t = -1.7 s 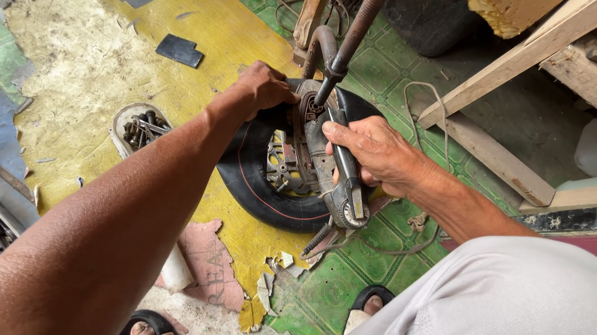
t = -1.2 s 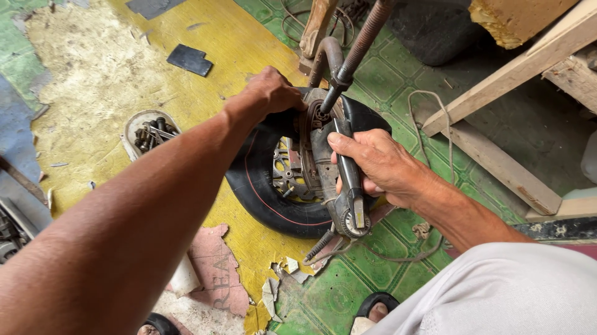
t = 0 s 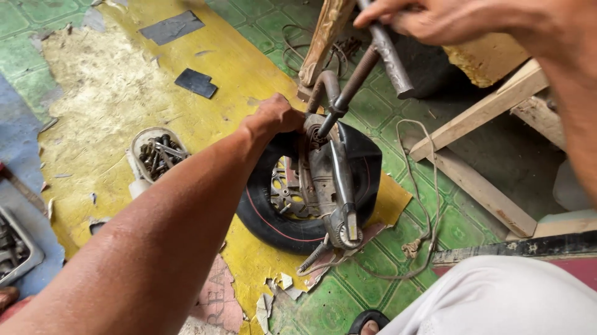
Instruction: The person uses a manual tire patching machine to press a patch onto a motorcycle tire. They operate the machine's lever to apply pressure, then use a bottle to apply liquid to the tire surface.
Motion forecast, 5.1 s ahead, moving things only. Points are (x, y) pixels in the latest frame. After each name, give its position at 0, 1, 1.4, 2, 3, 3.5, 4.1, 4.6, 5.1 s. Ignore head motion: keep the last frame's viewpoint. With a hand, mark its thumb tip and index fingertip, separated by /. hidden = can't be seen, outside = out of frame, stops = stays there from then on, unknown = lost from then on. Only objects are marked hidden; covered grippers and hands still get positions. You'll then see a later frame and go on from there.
left hand: (303, 119)/(287, 121) (305, 124)/(289, 122) (305, 123)/(290, 119) (305, 127)/(312, 116) (319, 147)/(320, 125) stops
right hand: (403, 27)/(372, 21) (404, 55)/(359, 37) (392, 26)/(391, 18) (380, 46)/(379, 39) (384, 68)/(370, 43) (368, 61)/(374, 53) (403, 54)/(363, 43) (382, 64)/(379, 51) (375, 61)/(374, 48)

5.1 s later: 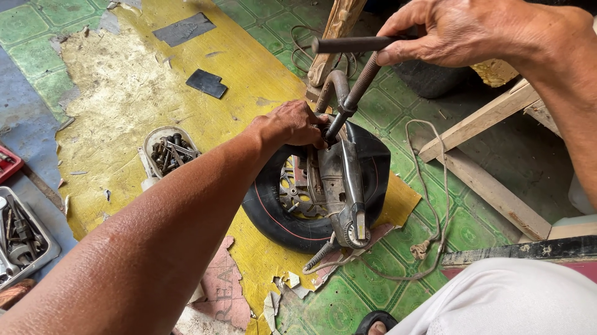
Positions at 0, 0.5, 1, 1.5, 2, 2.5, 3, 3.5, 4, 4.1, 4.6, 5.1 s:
black rubber inner tube: (272, 223) (272, 223) (273, 223) (273, 222) (273, 223) (270, 222) (270, 220) (268, 220) (266, 218) (265, 217) (266, 220) (261, 215)
left hand: (328, 148)/(329, 122) (328, 147)/(328, 128) (328, 148)/(328, 124) (327, 147)/(329, 124) (326, 145)/(328, 124) (326, 150)/(329, 123) (326, 149)/(329, 124) (327, 149)/(328, 123) (291, 130)/(289, 121) (292, 128)/(281, 127) (300, 138)/(288, 140) (294, 128)/(281, 131)
right hand: (385, 61)/(384, 48) (406, 37)/(378, 25) (382, 63)/(375, 50) (409, 57)/(380, 28) (361, 39)/(394, 39) (400, 71)/(372, 46) (387, 34)/(396, 58) (381, 80)/(379, 41) (400, 23)/(400, 35) (497, 18)/(469, 38) (358, 142)/(353, 143) (349, 146)/(356, 147)

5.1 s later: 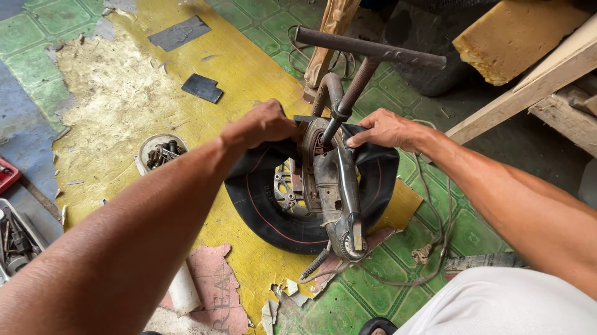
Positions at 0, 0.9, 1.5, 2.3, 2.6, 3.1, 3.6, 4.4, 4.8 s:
left hand: (293, 131)/(279, 133) (297, 142)/(280, 133) (299, 142)/(279, 131) (297, 140)/(278, 135) (297, 134)/(278, 132) (298, 128)/(282, 120) (311, 145)/(312, 126) stops
right hand: (349, 147)/(356, 147) (355, 149)/(358, 148) (346, 140)/(348, 143) (347, 142)/(353, 144) (346, 139)/(350, 147) (355, 166)/(353, 167) (350, 156)/(349, 156) (353, 158)/(353, 157) (351, 149)/(351, 153)

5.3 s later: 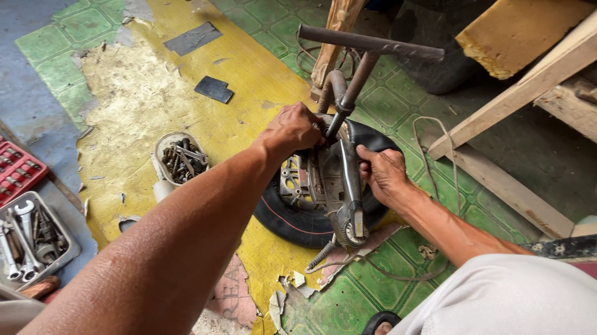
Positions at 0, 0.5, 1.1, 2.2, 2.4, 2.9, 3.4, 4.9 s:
metal T-handle press screw: (371, 53) (371, 53) (373, 54) (379, 50) (384, 52) (382, 51) (381, 55) (375, 60)
black rubber inner tube: (278, 220) (278, 219) (283, 219) (279, 215) (278, 216) (278, 220) (280, 218) (267, 209)
left hand: (322, 136)/(321, 125) (325, 140)/(321, 125) (324, 140)/(318, 124) (329, 146)/(318, 127) (327, 157)/(313, 124) (321, 149)/(316, 121) (330, 136)/(319, 117) (340, 130)/(346, 97)
right hand: (360, 149)/(364, 156) (382, 155)/(379, 160) (376, 58)/(416, 40) (415, 49)/(371, 16) (415, 65)/(364, 37) (414, 66)/(372, 34) (374, 50)/(415, 69) (391, 35)/(391, 69)

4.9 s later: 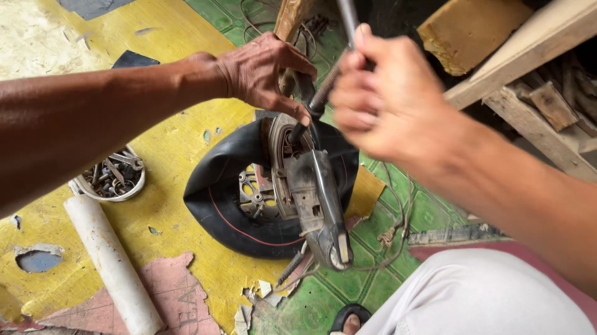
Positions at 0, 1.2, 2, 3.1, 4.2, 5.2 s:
metal T-handle press screw: (347, 54) (335, 57) (340, 46) hidden (312, 98) (324, 132)
left hand: (301, 124)/(304, 84) (301, 115)/(295, 78) (307, 112)/(304, 68) (312, 111)/(305, 76) (268, 61)/(271, 96) (299, 93)/(291, 133)
right hand: (358, 23)/(360, 63) (328, 61)/(349, 46) (319, 28)/(358, 51) unknown

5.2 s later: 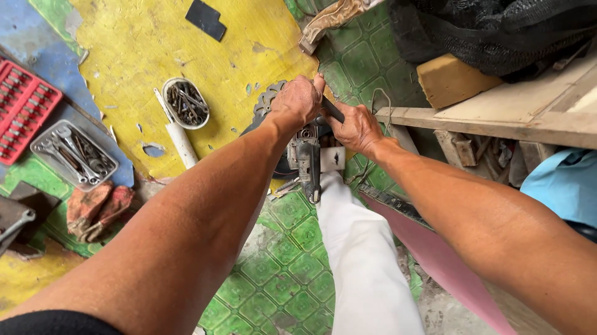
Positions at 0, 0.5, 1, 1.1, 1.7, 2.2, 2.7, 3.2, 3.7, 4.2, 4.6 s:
metal T-handle press screw: (330, 108) (332, 121) (334, 129) (335, 128) (336, 130) (328, 127) (331, 126) (337, 101) (340, 100) (330, 92) (358, 127)
beige power cord with plug: (364, 175) (364, 175) (364, 175) (364, 175) (364, 175) (364, 175) (364, 175) (364, 175) (358, 176) (359, 163) (535, 169)
left hand: (321, 74)/(308, 96) (312, 88)/(315, 106) (329, 96)/(324, 108) (337, 99)/(330, 108) (359, 95)/(340, 105) (340, 132)/(335, 155) (333, 132)/(319, 126) (332, 113)/(328, 100) (351, 104)/(332, 98) (347, 109)/(339, 64) (514, 151)/(481, 135)
right hand: (326, 112)/(328, 112) (324, 129)/(323, 120) (319, 130)/(319, 130) (318, 131)/(318, 134) (324, 130)/(331, 127) (339, 144)/(334, 126) (336, 140)/(335, 112) (352, 176)/(355, 178) (331, 176)/(338, 168) (361, 155)/(351, 156) (509, 161)/(488, 148)

